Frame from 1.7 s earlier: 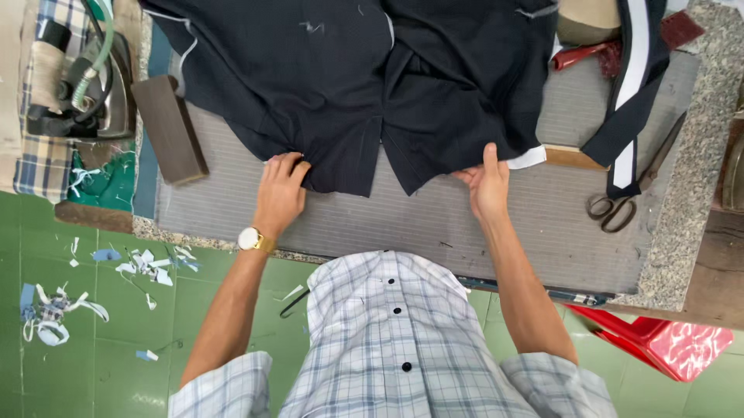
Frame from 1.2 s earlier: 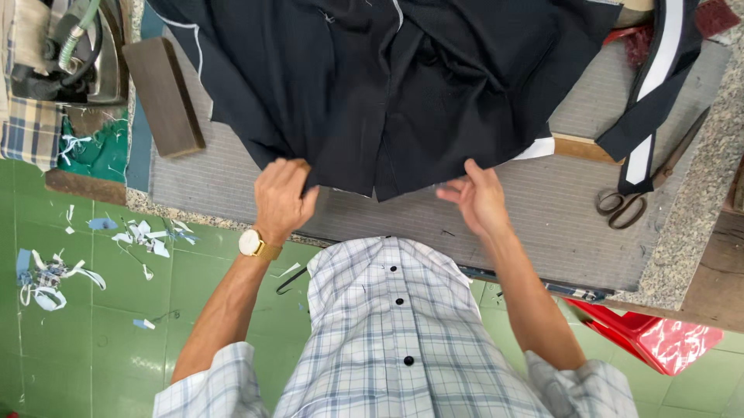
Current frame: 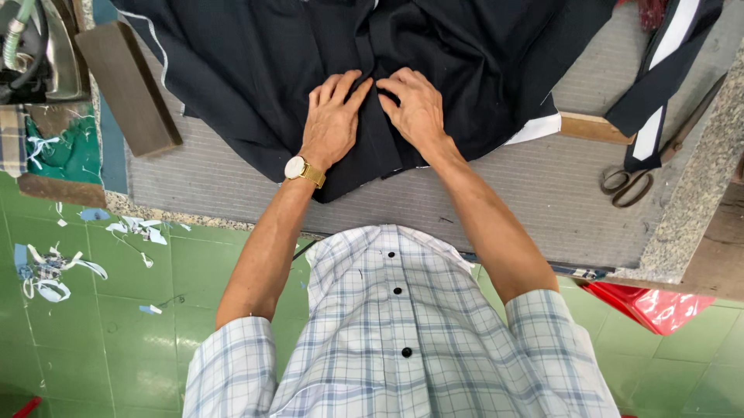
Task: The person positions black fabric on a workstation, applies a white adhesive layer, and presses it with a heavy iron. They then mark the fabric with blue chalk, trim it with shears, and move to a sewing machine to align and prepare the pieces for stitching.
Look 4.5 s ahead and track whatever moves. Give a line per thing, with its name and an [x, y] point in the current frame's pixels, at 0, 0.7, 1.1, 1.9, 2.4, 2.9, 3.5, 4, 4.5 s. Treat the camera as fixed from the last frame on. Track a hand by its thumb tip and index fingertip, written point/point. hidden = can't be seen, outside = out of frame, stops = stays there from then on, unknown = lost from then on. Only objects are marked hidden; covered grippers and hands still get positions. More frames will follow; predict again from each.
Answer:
black trousers: [360, 70] [370, 79] [373, 78] [358, 61] outside [338, 18] [333, 0] stops
left hand: [352, 109]/[371, 79] [353, 113]/[374, 84] [362, 115]/[374, 85] [314, 198]/[328, 166] [276, 204]/[288, 154] [324, 198]/[311, 178] [332, 212]/[311, 181] [336, 215]/[312, 188] [339, 215]/[314, 189]
right hand: [380, 95]/[378, 83] [387, 165]/[391, 170] [397, 190]/[395, 185] [508, 94]/[506, 115] [646, 10]/[623, 46] outside outside outside outside

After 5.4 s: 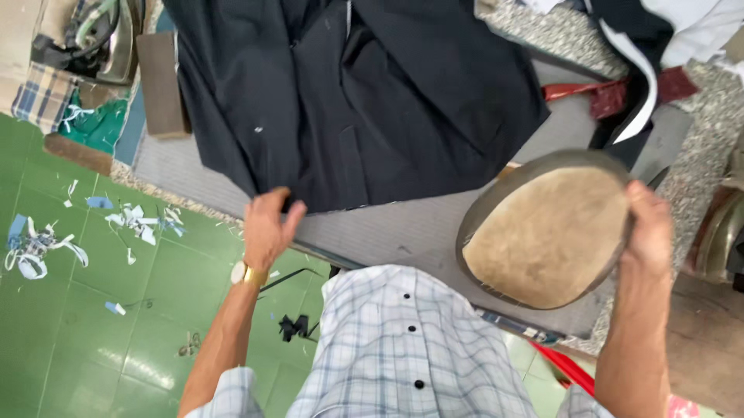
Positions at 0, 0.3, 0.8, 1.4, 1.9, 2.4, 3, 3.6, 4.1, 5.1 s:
black trousers: [349, 81] [350, 91] [344, 99] [339, 86] [327, 72] [345, 80] [356, 96] [347, 68] [345, 52] [346, 92]
tan oval tailor's ham: [544, 230] [501, 237] [502, 232] [463, 278] [368, 207] [364, 217] [364, 217] hidden hidden hidden
left hand: [301, 207]/[289, 192] [241, 155]/[224, 155] [319, 206]/[308, 184] [358, 197]/[364, 187] [346, 192]/[359, 172] [302, 199]/[310, 179] [312, 218]/[318, 196] [337, 168]/[334, 145] [366, 163]/[367, 135] [384, 207]/[383, 176]
right hand: [628, 186]/[631, 208] [571, 200]/[567, 189] [552, 284]/[545, 290] [544, 311]/[538, 297] [456, 201]/[444, 185] [475, 104]/[490, 126] [508, 187]/[493, 197] [374, 214]/[376, 197] [373, 148]/[361, 132] [347, 114]/[359, 92]

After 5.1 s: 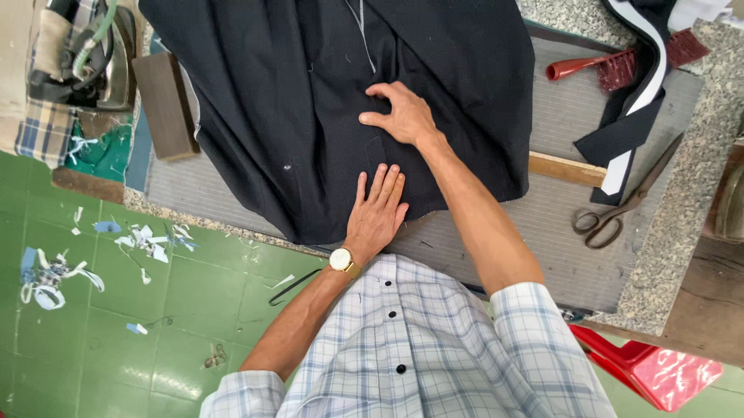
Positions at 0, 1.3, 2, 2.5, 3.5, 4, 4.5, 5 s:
black trousers: [355, 93] [342, 47] stops
left hand: [407, 205]/[403, 175] [407, 179]/[399, 144] [397, 182]/[391, 143] [390, 180]/[383, 144] [397, 179]/[390, 145] [402, 178]/[397, 142] [392, 182]/[389, 148] [387, 186]/[381, 150]
right hand: [359, 116]/[367, 92] [518, 16]/outside outside [729, 78]/outside outside outside [704, 68]/outside outside

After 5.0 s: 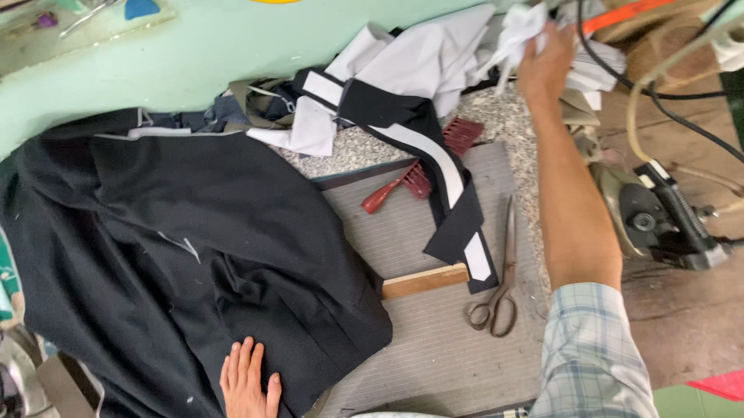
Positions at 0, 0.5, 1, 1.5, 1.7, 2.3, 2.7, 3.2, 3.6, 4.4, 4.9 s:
white rectangular cloth piece: [307, 130] [307, 130] [307, 130] [260, 114] [225, 110] [336, 364] [316, 375] outside outside [295, 414] outside
crumpled bunch of white fabric scraps: [532, 41] [554, 38] [569, 42] [569, 42] [569, 42] [569, 42] hidden hidden hidden hidden hidden
left hand: [277, 377]/[259, 345] [282, 377]/[266, 348] [282, 377]/[267, 347] [280, 376]/[265, 347] [279, 376]/[265, 348] [325, 405]/[288, 364] [298, 398]/[293, 409] outside [245, 415]/[248, 412] [272, 407]/[273, 409] outside
right hand: [533, 39]/[539, 23] [505, 75]/[535, 42] [359, 121]/[344, 108] [262, 84]/[262, 77] [230, 74]/[243, 82] [326, 312]/[318, 308] [407, 341]/[405, 338] outside [308, 391]/[294, 387] [313, 391]/[309, 386] [314, 403]/[301, 397]

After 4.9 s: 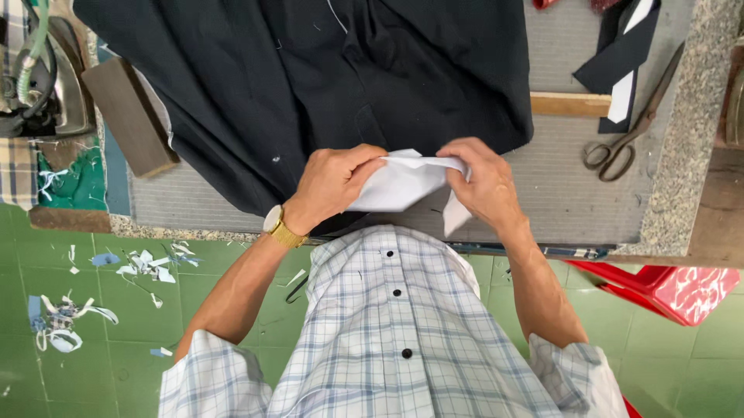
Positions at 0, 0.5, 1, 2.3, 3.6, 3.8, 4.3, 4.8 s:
white rectangular cloth piece: [407, 182] [429, 210] [415, 201] [438, 121] [418, 123] [418, 125] [417, 126] [416, 130]
left hand: [380, 160]/[388, 158] [359, 204]/[362, 207] [377, 205]/[383, 208] [331, 100]/[344, 104] [390, 133]/[385, 92] [391, 132]/[386, 92] [388, 138]/[384, 97] [406, 132]/[384, 92]
right hand: [448, 167]/[439, 155] [491, 191]/[470, 168] [392, 223]/[382, 200] [443, 238]/[442, 225] [369, 184]/[390, 147] [370, 183]/[391, 146] [372, 195]/[389, 153] [628, 172]/[638, 158]

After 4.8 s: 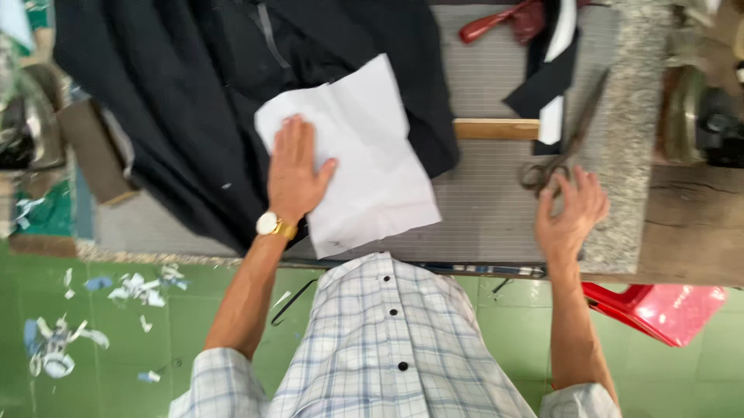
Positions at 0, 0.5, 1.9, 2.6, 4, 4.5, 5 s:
heavy steam iron with black handle: [703, 118] [732, 110] [705, 197] [319, 192] [279, 162] [265, 130] [295, 182]
left hand: [334, 159]/[309, 124] [335, 165]/[307, 132] [309, 207]/[264, 188] [319, 224]/[271, 200] [304, 229]/[277, 200] [307, 227]/[277, 199] [310, 229]/[281, 198]
right hand: [550, 189]/[556, 176] [710, 121]/[731, 108] [705, 165]/[709, 137] [314, 164]/[314, 126] [263, 118]/[282, 120] [240, 77]/[264, 85] [285, 141]/[307, 146]

